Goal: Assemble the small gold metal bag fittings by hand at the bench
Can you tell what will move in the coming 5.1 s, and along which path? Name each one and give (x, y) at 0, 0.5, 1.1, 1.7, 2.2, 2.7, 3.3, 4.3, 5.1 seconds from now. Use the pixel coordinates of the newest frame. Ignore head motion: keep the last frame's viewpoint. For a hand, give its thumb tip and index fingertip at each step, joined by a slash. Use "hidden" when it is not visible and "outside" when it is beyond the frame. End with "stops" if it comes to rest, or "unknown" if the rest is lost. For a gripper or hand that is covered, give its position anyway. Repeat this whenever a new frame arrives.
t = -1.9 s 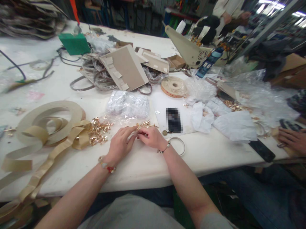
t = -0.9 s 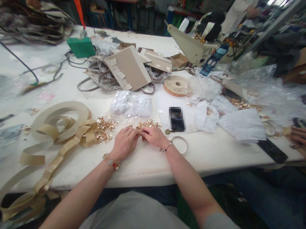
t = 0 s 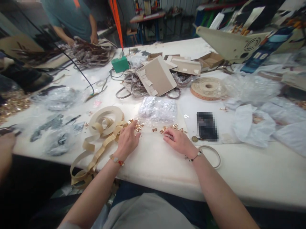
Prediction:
left hand: (139, 132)/(136, 121) (141, 124)/(145, 113) (155, 137)/(161, 128) (157, 133)/(158, 133) (157, 133)/(158, 133) (157, 132)/(155, 128) (159, 136)/(157, 129) (160, 137)/(162, 137) (161, 137)/(163, 136)

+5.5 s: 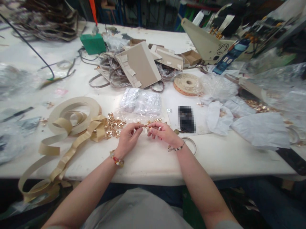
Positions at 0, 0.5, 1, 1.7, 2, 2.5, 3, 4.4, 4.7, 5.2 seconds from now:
left hand: (141, 128)/(144, 126) (145, 130)/(146, 128) (147, 132)/(149, 129) (147, 133)/(147, 135) (147, 133)/(148, 134) (147, 132)/(148, 129) (147, 132)/(146, 127) (145, 132)/(145, 132) (145, 132)/(147, 132) (142, 129)/(139, 133)
right hand: (149, 130)/(148, 128) (148, 130)/(148, 128) (147, 134)/(145, 129) (147, 134)/(144, 132) (147, 132)/(146, 134) (148, 129)/(149, 135) (147, 130)/(148, 133) (147, 134)/(145, 130) (147, 135)/(145, 131) (147, 133)/(147, 123)

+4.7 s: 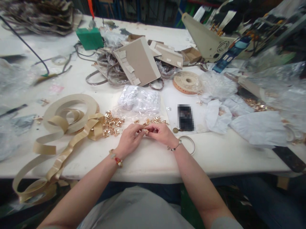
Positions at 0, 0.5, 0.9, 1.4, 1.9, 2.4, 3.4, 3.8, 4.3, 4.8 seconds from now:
thin white tape roll: (186, 145) (186, 145) (187, 146) (186, 146) (185, 151) (196, 147) (237, 145) stops
small gold metal fitting: (146, 132) (144, 125) hidden hidden hidden hidden hidden hidden hidden hidden
left hand: (144, 131)/(145, 130) (141, 128)/(137, 131) (156, 140)/(155, 134) (153, 138)/(154, 137) (173, 144)/(172, 145) (168, 144)/(167, 147) (155, 145)/(154, 147) (147, 147)/(149, 148) (145, 148)/(148, 145) (151, 146)/(147, 130)
right hand: (146, 133)/(143, 129) (146, 132)/(145, 121) (191, 137)/(190, 131) (194, 145)/(191, 139) (195, 148)/(190, 142) (205, 151)/(203, 143) (243, 148)/(246, 145) (225, 138)/(227, 136) (156, 147)/(152, 147) (157, 133)/(154, 133)

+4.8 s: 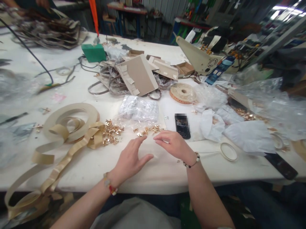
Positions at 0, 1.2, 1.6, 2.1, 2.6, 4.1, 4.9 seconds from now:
small gold metal fitting: hidden hidden hidden hidden hidden (149, 144) (147, 137)
left hand: (150, 154)/(146, 138) (140, 146)/(141, 145) (142, 144)/(141, 144) (143, 145)/(144, 146) (120, 133)/(117, 117) (147, 143)/(144, 128) (142, 138)/(143, 136)
right hand: (155, 141)/(152, 142) (143, 145)/(138, 144) (144, 144)/(143, 147) (145, 137)/(146, 139) (146, 139)/(146, 137) (150, 145)/(152, 137) (150, 139)/(153, 131)

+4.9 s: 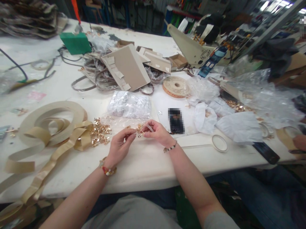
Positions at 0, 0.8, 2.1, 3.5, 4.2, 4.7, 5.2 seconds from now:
left hand: (134, 135)/(136, 133) (135, 138)/(135, 126) (139, 139)/(139, 141) (141, 139)/(141, 135) (140, 138)/(141, 138) (139, 138)/(140, 137) (138, 137)/(139, 133)
right hand: (143, 136)/(146, 128) (142, 135)/(146, 129) (143, 139)/(146, 131) (142, 137)/(146, 130) stops

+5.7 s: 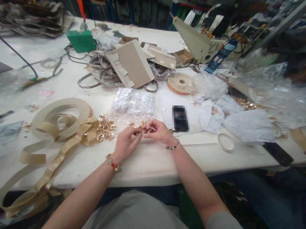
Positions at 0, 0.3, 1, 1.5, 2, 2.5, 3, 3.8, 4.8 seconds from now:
small gold metal fitting: (143, 131) (143, 132) (143, 129) (142, 132) (143, 130) (143, 131) (142, 130) (141, 132) (137, 128)
left hand: (140, 134)/(142, 134) (139, 133)/(140, 133) (141, 133)/(142, 131) (141, 134)/(141, 135) (140, 133)/(140, 131) (140, 133)/(141, 133) (139, 131)/(140, 132) (139, 133)/(141, 134) (135, 125)/(132, 126)
right hand: (143, 137)/(148, 129) (142, 138)/(146, 130) (143, 135)/(149, 127) (143, 137)/(148, 129) (145, 134)/(151, 125) (143, 134)/(151, 128) (144, 133)/(148, 133) (143, 136)/(149, 135) (144, 131)/(146, 129)

